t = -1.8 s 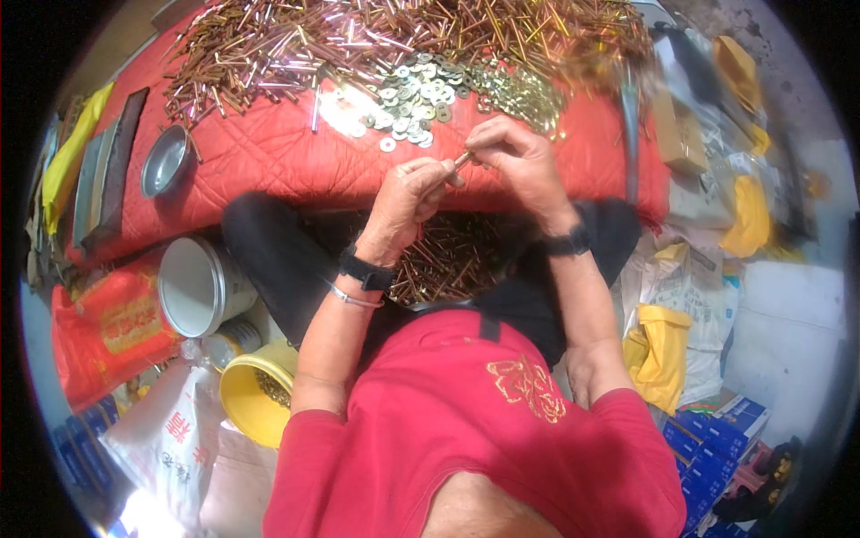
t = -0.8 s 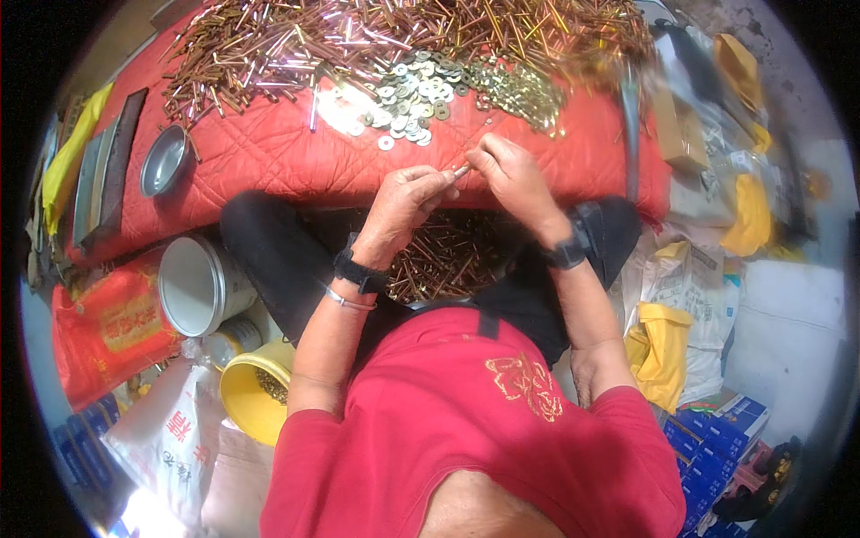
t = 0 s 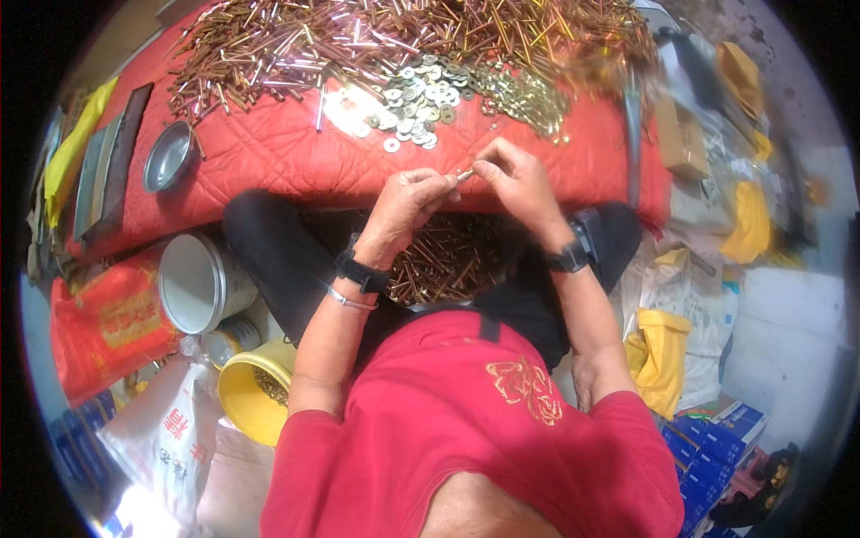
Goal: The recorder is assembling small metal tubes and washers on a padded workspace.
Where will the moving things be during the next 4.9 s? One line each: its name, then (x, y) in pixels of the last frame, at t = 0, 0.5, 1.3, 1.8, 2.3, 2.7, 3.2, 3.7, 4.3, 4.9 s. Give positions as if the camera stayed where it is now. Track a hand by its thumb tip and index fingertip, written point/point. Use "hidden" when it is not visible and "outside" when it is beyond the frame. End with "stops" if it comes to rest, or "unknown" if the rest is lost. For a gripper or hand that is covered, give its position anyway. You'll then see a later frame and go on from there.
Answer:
copper-colored metal tube: (462, 176) (463, 176) (464, 176) (478, 198) hidden hidden hidden hidden hidden hidden
copper-colored metal tube: hidden hidden hidden hidden hidden hidden (508, 121) (418, 173) (419, 152) (450, 159)
flat metal washer: hidden hidden hidden hidden (380, 134) (383, 137) (388, 141) (393, 146) (393, 146) hidden
left hand: (451, 179)/(453, 198) (451, 177)/(453, 196) (452, 175)/(455, 197) (459, 188)/(464, 199) (405, 156)/(393, 128) (422, 138)/(422, 133) (405, 125)/(408, 121) (403, 152)/(407, 154) (405, 148)/(405, 138) (440, 159)/(451, 161)
right hand: (475, 159)/(482, 169) (477, 161)/(477, 145) (477, 150)/(479, 121) (480, 145)/(476, 135) (537, 77)/(537, 71) (539, 76)/(539, 76) (511, 126)/(507, 115) (483, 108)/(481, 107) (479, 130)/(474, 126) (479, 158)/(469, 150)

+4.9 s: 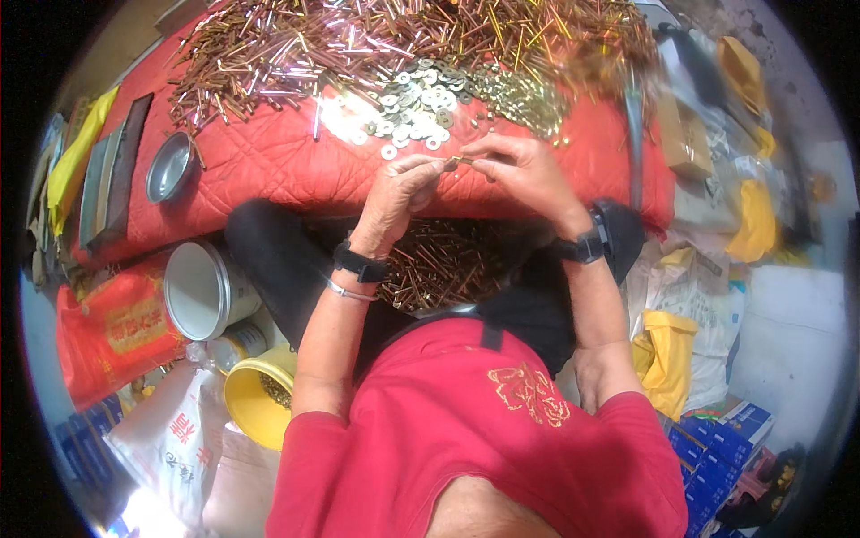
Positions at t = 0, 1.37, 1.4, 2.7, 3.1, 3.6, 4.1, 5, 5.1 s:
copper-colored metal tube: (447, 164) (456, 162) (458, 165) (463, 176) (458, 174) (458, 175) (460, 174) (451, 185) (430, 216)
left hand: (438, 165)/(449, 166) (445, 171)/(449, 166) (448, 172)/(452, 168) (454, 178)/(450, 185) (453, 177)/(449, 186) (452, 178)/(449, 188) (449, 175)/(450, 187) (441, 194)/(433, 186) (411, 165)/(402, 157)
right hand: (476, 163)/(466, 155) (473, 154)/(471, 149) (475, 157)/(473, 151) (471, 159)/(487, 166) (470, 158)/(481, 163) (468, 157)/(480, 163) (468, 152)/(482, 154) (448, 171)/(435, 155) (470, 128)/(465, 116)

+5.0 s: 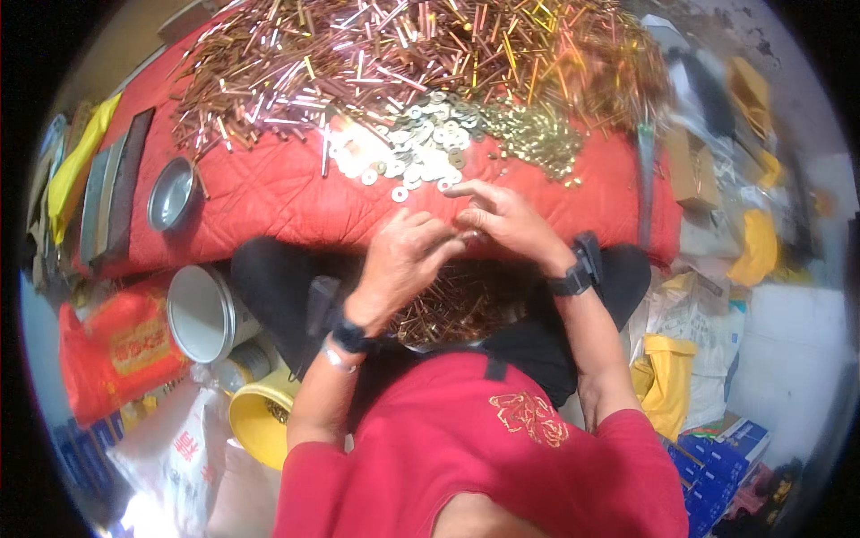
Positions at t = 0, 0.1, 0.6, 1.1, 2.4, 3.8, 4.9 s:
copper-colored metal tube: (468, 235) (445, 266) hidden hidden hidden hidden hidden
copper-colored metal tube: hidden hidden hidden (415, 179) (429, 191) (419, 196) (476, 235)
flat metal washer: hidden hidden (342, 141) (398, 170) hidden hidden (468, 243)
left hand: (456, 243)/(448, 233) (427, 213)/(418, 203) (354, 146)/(348, 146) (419, 182)/(412, 176) (423, 190)/(437, 177) (411, 198)/(429, 185) (466, 234)/(470, 243)
right hand: (464, 217)/(450, 197) (487, 170)/(482, 156) (532, 81)/(528, 78) (472, 186)/(474, 169) (470, 242)/(467, 224) (502, 152)/(498, 147) (498, 226)/(501, 222)

